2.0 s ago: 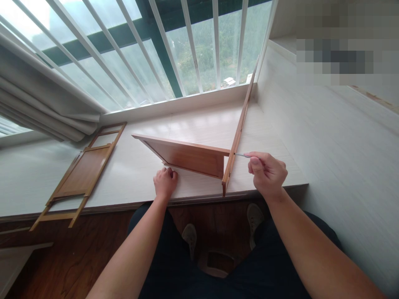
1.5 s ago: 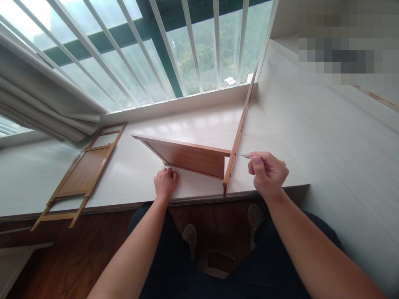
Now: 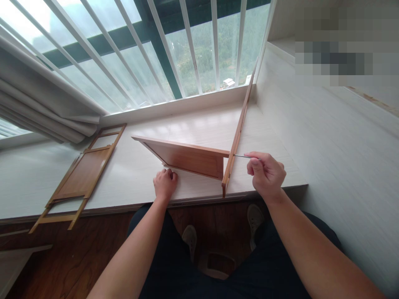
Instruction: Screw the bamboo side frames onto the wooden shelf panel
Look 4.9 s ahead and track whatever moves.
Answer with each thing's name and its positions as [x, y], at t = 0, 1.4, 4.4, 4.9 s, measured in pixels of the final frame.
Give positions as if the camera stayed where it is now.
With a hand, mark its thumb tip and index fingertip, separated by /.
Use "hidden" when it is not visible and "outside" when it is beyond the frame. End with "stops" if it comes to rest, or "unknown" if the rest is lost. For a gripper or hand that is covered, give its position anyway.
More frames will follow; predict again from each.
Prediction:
right hand: [252, 160]/[244, 157] [252, 156]/[247, 165] [281, 209]/[284, 222] [283, 163]/[285, 177]

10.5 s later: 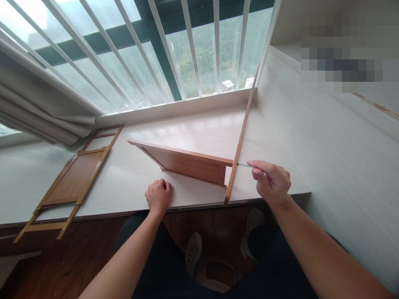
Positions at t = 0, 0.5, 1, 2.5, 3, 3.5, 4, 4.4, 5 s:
right hand: [253, 170]/[247, 165] [253, 170]/[247, 165] [253, 170]/[247, 165] [255, 169]/[248, 165] [254, 169]/[247, 164] [252, 171]/[248, 165] [254, 167]/[248, 171] [256, 166]/[249, 173] [254, 170]/[247, 166]

